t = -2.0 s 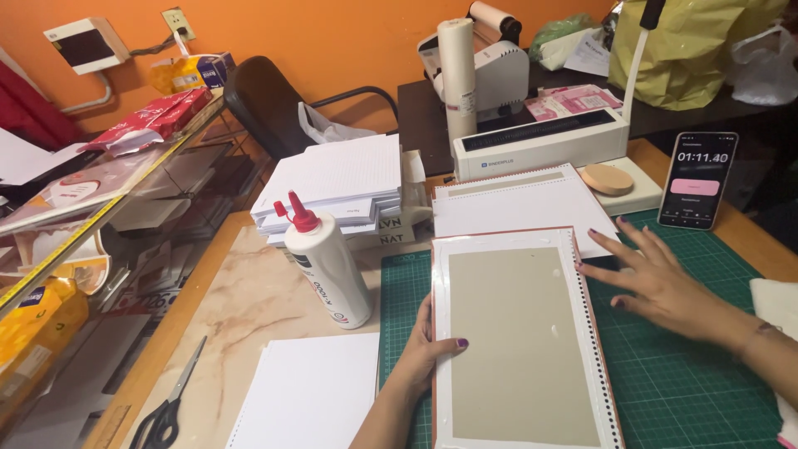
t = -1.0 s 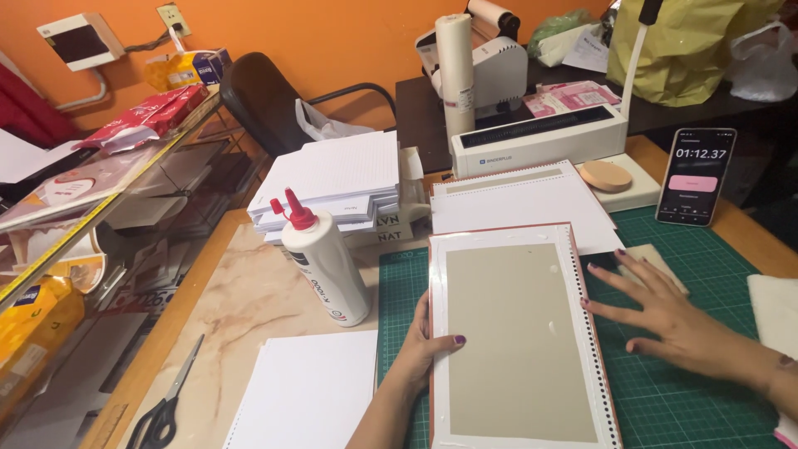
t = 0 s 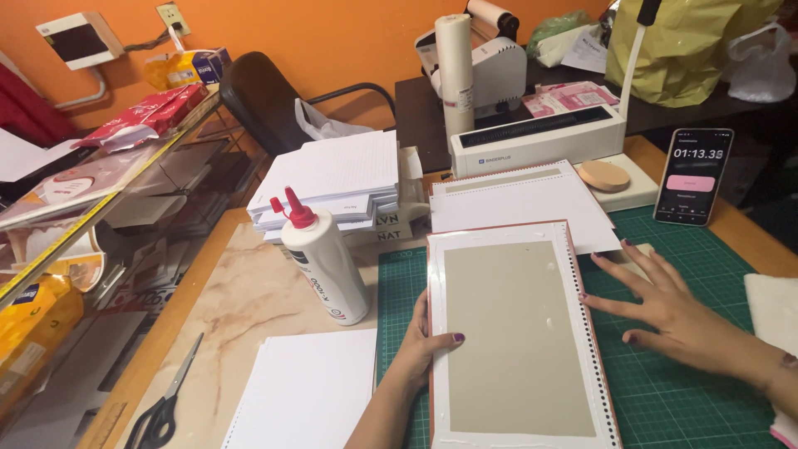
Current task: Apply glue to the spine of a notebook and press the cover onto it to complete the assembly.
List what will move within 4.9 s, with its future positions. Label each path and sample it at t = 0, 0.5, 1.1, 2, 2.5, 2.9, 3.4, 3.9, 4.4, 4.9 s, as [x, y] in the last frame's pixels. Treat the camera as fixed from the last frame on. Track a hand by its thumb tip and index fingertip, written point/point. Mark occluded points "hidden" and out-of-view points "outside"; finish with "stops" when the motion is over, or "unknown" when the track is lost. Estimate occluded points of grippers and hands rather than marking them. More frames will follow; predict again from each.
grey notebook cover board with white border and punched holes: [514, 334] [513, 336] [509, 326] [498, 316] [496, 315] [495, 314] [501, 316] [507, 324] stops
left hand: [460, 339]/[442, 287] [460, 339]/[442, 287] [457, 335]/[435, 285] [450, 328]/[421, 284] [449, 327]/[420, 284] [447, 324]/[419, 284] [450, 329]/[422, 284] stops
right hand: [622, 338]/[582, 301] [630, 371]/[583, 335] [637, 388]/[587, 356] [657, 395]/[594, 377] [666, 400]/[601, 390] [673, 393]/[604, 395] [688, 298]/[592, 311] [583, 190]/[532, 213] [574, 194]/[529, 218] [590, 264]/[547, 264]

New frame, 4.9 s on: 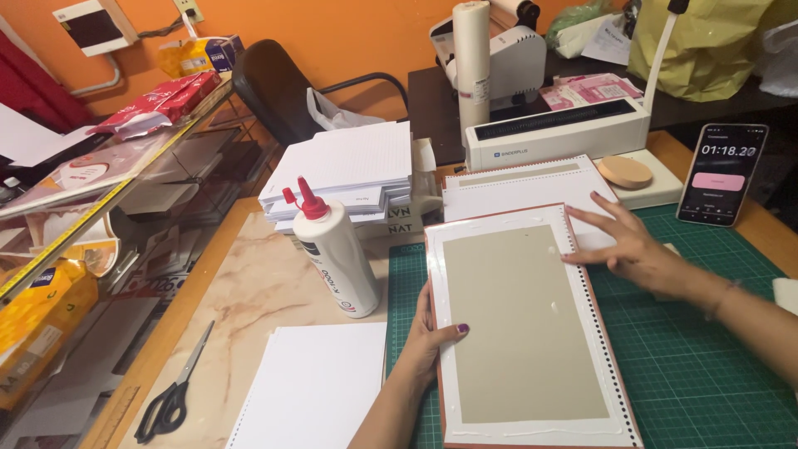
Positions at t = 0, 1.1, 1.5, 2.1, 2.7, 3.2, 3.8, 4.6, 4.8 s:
right hand: [612, 263]/[565, 262] [656, 420]/[596, 382] outside/[608, 410] outside/[600, 416] [663, 439]/[600, 382] [666, 446]/[603, 393] [631, 389]/[586, 343] [599, 317]/[566, 275] [595, 315]/[560, 273]

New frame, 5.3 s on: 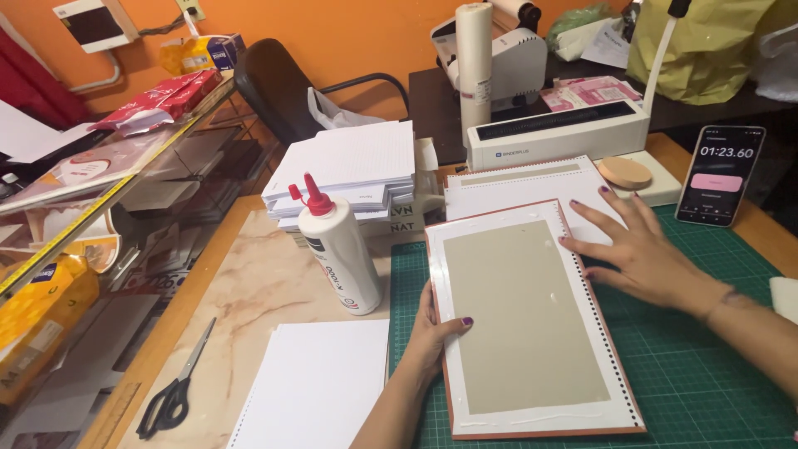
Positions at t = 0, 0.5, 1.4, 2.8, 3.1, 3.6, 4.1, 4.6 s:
grey notebook cover board with white border and punched holes: [522, 314] [527, 318] [551, 322] [555, 322] stops
left hand: [469, 324]/[445, 275] [474, 326]/[448, 275] [499, 329]/[465, 273] [506, 330]/[468, 277] [510, 331]/[472, 277] stops
right hand: [586, 274]/[560, 244] [586, 257]/[563, 225] [577, 254]/[570, 214] [538, 254]/[543, 215] [557, 250]/[559, 208] [484, 269]/[478, 231] [494, 264]/[486, 230] [474, 270]/[462, 237]

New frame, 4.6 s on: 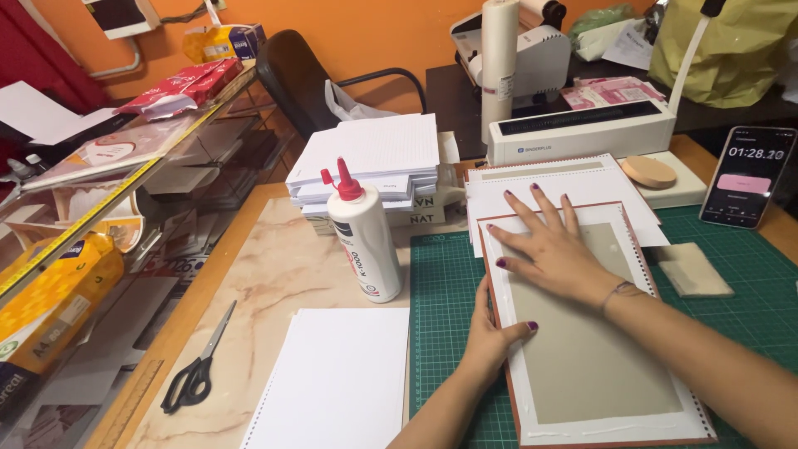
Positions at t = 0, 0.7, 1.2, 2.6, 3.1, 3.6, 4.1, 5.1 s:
grey notebook cover board with white border and punched holes: [583, 318] [585, 319] [582, 319] [557, 225] [554, 221] [556, 223] stops
left hand: [532, 325]/[496, 272] [532, 325]/[496, 272] [532, 325]/[497, 270] [518, 252]/[485, 232] stops
right hand: [498, 262]/[486, 229] [494, 269]/[485, 227] [534, 259]/[537, 215] [697, 312]/[670, 260] [640, 366]/[612, 308] [630, 385]/[598, 322] [616, 408]/[583, 340] [677, 335]/[655, 277]

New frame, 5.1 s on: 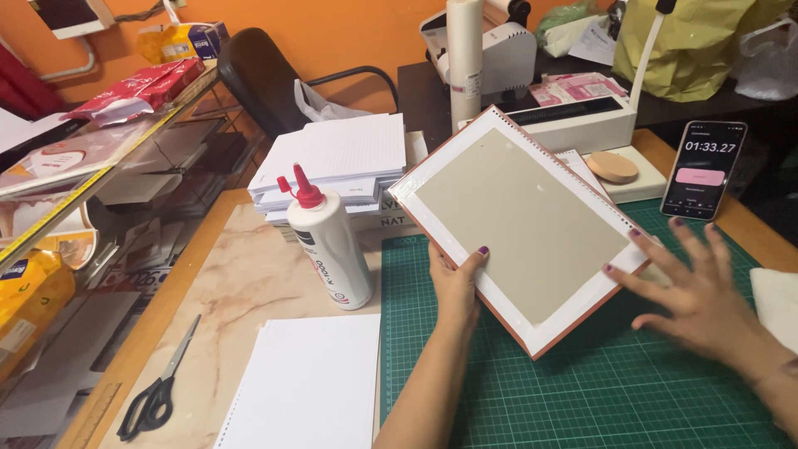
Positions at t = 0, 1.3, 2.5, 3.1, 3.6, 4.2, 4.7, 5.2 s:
grey notebook cover board with white border and punched holes: [521, 227] [523, 232] [596, 302] [601, 276] [583, 270] [591, 280] [572, 272] [574, 277]
left hand: [485, 251]/[453, 230] [490, 254]/[460, 233] [535, 297]/[525, 236] [466, 242]/[469, 231] [501, 274]/[472, 232] [507, 279]/[476, 226] [496, 275]/[465, 221] [499, 278]/[474, 227]
right hand: [637, 328]/[615, 272] [612, 335]/[586, 281] [621, 207]/[591, 120] [661, 229]/[646, 167] [661, 254]/[685, 200] [625, 244]/[627, 199] [649, 235]/[653, 203] [621, 249]/[620, 204]

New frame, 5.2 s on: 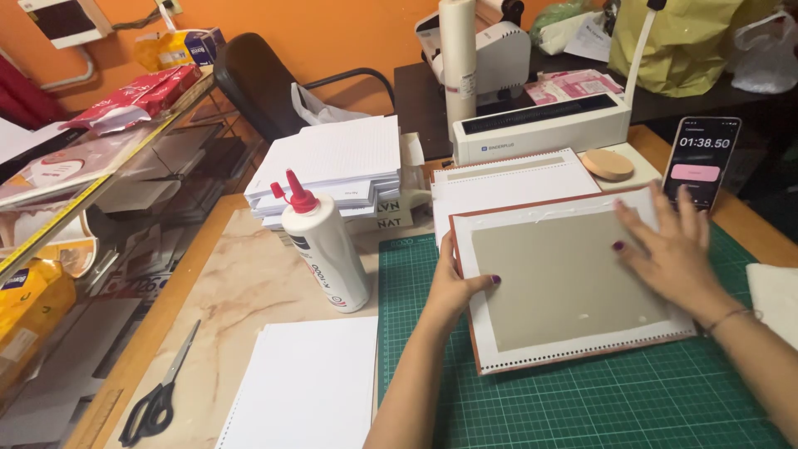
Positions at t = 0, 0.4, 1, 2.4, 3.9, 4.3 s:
grey notebook cover board with white border and punched holes: [570, 277] [574, 279] [580, 277] [588, 280] [580, 278] [575, 269]
left hand: [495, 279]/[469, 228] [500, 281]/[471, 228] [505, 282]/[476, 230] [520, 284]/[482, 231] [509, 281]/[472, 229] [497, 277]/[466, 227]
right hand: [617, 247]/[615, 202] [589, 251]/[587, 207] [602, 243]/[604, 210] [539, 255]/[544, 218] [520, 313]/[507, 266] [552, 335]/[528, 281]

